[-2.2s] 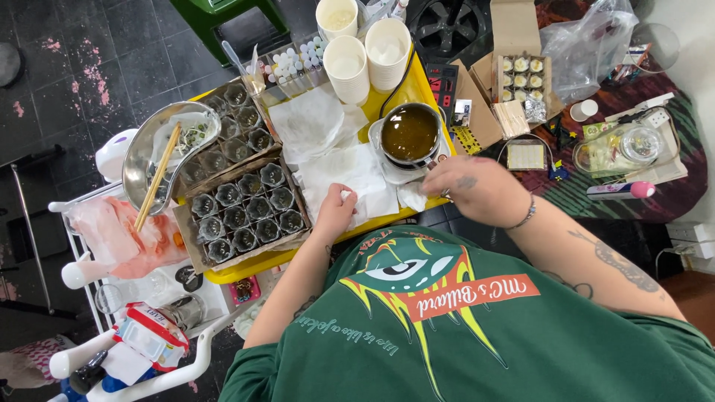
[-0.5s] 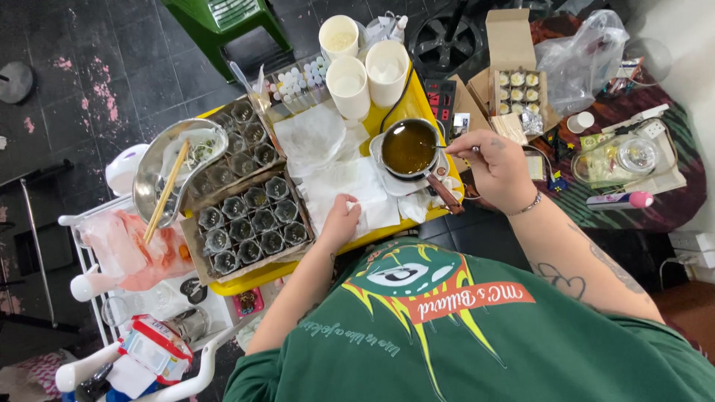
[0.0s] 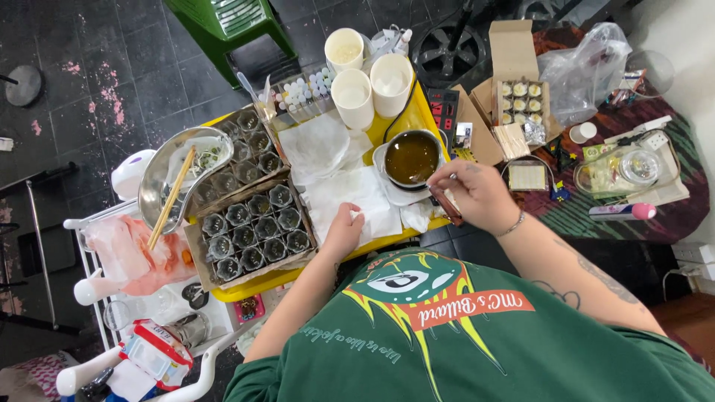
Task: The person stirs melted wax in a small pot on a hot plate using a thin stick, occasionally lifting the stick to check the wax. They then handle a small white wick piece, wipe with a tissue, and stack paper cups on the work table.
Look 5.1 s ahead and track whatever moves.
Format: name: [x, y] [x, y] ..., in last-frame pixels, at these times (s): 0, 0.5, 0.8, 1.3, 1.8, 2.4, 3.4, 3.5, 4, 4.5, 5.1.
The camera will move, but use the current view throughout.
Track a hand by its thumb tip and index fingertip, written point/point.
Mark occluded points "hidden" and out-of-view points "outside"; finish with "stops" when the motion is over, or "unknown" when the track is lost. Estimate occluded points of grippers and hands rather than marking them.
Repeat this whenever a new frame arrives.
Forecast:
thin metal stirring rod: [430, 184] [444, 160] [435, 161] [428, 175] [434, 154] [434, 155] [446, 162] [445, 164] [441, 162] [436, 164] [428, 163]
left hand: [363, 216]/[358, 211] [362, 216]/[357, 210] [363, 216]/[358, 210] [362, 217]/[358, 212] [361, 219]/[357, 213] [396, 218]/[403, 219] [396, 221]/[392, 210] [392, 221]/[389, 211] [384, 217]/[384, 213] [386, 223]/[382, 220] [389, 225]/[385, 220]
right hand: [444, 182]/[437, 181] [457, 155]/[451, 154] [453, 158]/[444, 158] [441, 175]/[433, 174] [444, 156]/[439, 153] [445, 159]/[440, 154] [455, 168]/[453, 162] [456, 168]/[453, 164] [448, 170]/[444, 165] [444, 169]/[439, 164] [438, 165]/[433, 161]

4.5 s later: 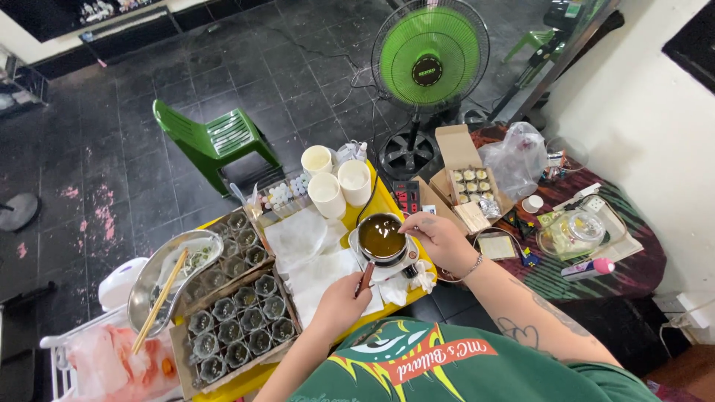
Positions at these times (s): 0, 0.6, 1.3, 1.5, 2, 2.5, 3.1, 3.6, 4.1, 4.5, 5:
thin metal stirring rod: [402, 230] [396, 231] [413, 231] [412, 232] [395, 247] [391, 243] [403, 226] [412, 227] [412, 223] [413, 232] [411, 216]
left hand: [366, 291]/[362, 289] [370, 292]/[365, 289] [369, 290]/[364, 287] [369, 291]/[365, 287] [369, 291]/[364, 288] [366, 291]/[363, 290] [366, 293]/[362, 291] [366, 292]/[361, 291] [375, 293]/[366, 295] [387, 292]/[375, 294] [393, 287]/[382, 282]
right hand: [409, 234]/[404, 231] [405, 231]/[399, 229] [425, 235]/[418, 232] [424, 235]/[417, 233] [406, 246]/[399, 244] [402, 239]/[396, 238] [416, 225]/[411, 224] [424, 220]/[420, 222] [425, 211]/[420, 212] [424, 219]/[419, 221] [439, 203]/[431, 207]

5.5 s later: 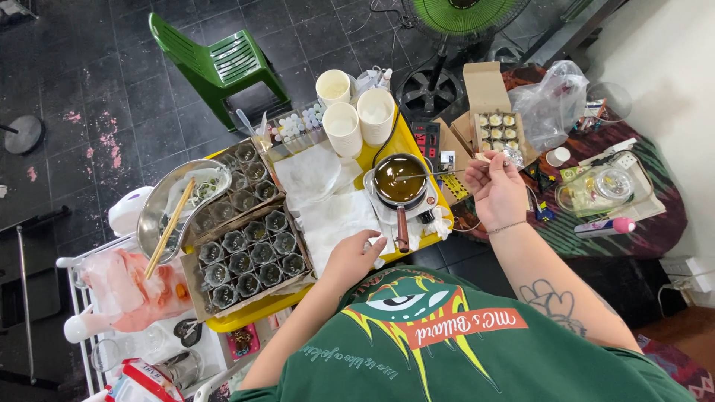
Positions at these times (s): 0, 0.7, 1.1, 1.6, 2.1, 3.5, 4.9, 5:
thin metal stirring rod: [442, 173] [452, 176] [449, 172] [466, 177] [466, 175] [473, 176] [307, 255] [310, 253]
small crumpled white tissue: [374, 241] [372, 248] [369, 248] [372, 249] [377, 249] [376, 247] [297, 305] [298, 305]
left hand: [384, 242]/[378, 235] [382, 249]/[376, 241] [377, 248]/[372, 240] [382, 249]/[376, 241] [387, 248]/[380, 242] [384, 248]/[378, 239] [281, 289]/[301, 287] [283, 289]/[303, 286]
right hand: [501, 155]/[488, 156] [497, 168]/[488, 165] [508, 157]/[494, 154] [527, 158]/[514, 159] [527, 159]/[514, 158] [535, 157]/[521, 151] [325, 291]/[304, 285] [327, 294]/[307, 285]

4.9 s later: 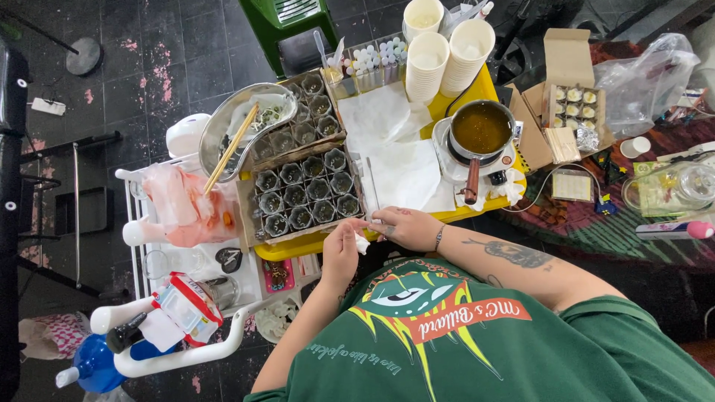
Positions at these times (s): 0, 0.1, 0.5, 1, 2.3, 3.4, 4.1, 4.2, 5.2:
thin metal stirring rod: [374, 195] [377, 195] [383, 200] [381, 199] [369, 197] [377, 194] [368, 194] [368, 195] [374, 173]
small crumpled white tissue: [361, 242] [362, 242] [370, 237] [366, 241] [367, 243] [371, 239] [368, 242] [368, 242] [379, 223]
left hand: [348, 224]/[366, 226] [350, 224]/[367, 226] [357, 218]/[373, 221] [352, 223]/[368, 224] [356, 221]/[369, 224] [361, 218]/[372, 221] [357, 221]/[369, 224] [357, 221]/[368, 224] [371, 225]/[373, 206]
right hand: [387, 234]/[368, 225] [388, 238]/[370, 225] [395, 242]/[381, 232] [391, 237]/[388, 233] [387, 233]/[373, 228] [392, 240]/[380, 234] [381, 245]/[377, 234] [381, 245]/[376, 232] [397, 231]/[389, 213]

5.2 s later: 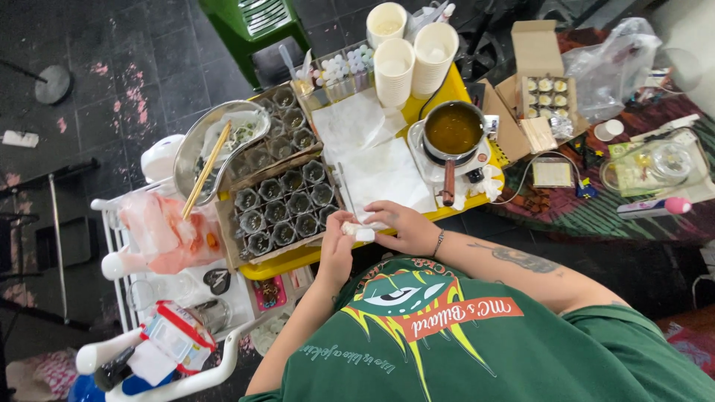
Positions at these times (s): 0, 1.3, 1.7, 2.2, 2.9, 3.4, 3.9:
small crumpled white tissue: [359, 232] [384, 197] [390, 198] [397, 200] [372, 197] [369, 204] [388, 208]
left hand: [351, 235]/[351, 216] [387, 198]/[385, 196] [388, 181]/[393, 176] [401, 205]/[398, 190] [374, 206]/[371, 188] [379, 209]/[376, 202] [382, 213]/[382, 204]
right hand: [377, 238]/[367, 221] [448, 216]/[435, 215] [498, 195]/[484, 193] [488, 195]/[479, 195] [510, 195]/[507, 193] [432, 219]/[427, 215] [398, 209]/[394, 202]

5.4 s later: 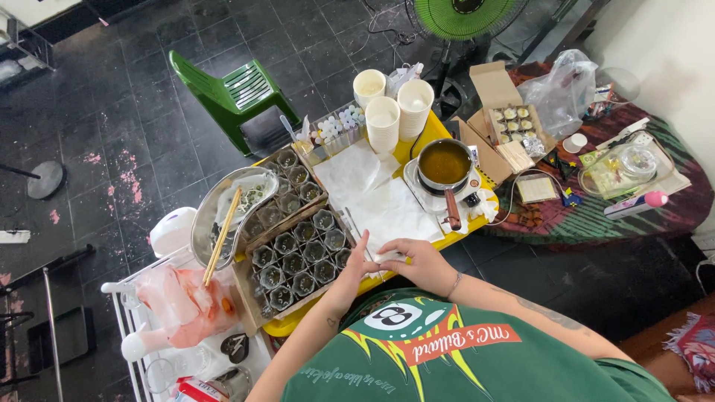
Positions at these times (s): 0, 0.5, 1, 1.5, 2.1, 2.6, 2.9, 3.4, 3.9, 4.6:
small crumpled white tissue: [385, 259] [390, 277] [416, 263] hidden hidden hidden hidden hidden hidden hidden
white wet wipe: hidden hidden hidden hidden hidden hidden hidden hidden outside [289, 308]
left hand: [357, 252]/[364, 235] [391, 304]/[388, 267] [390, 276]/[387, 240] [359, 259]/[359, 244] [357, 268]/[354, 255] [277, 330]/[262, 320] outside [197, 394]/[199, 394] outside [242, 300]/[239, 290]
right hand: [386, 267]/[383, 259] [382, 273]/[376, 272] [412, 250]/[410, 268] [435, 233]/[438, 229] [438, 257]/[431, 246] [395, 276]/[379, 272] [315, 295]/[309, 297] [290, 341]/[281, 344] [307, 326]/[301, 328] [313, 301]/[308, 299]

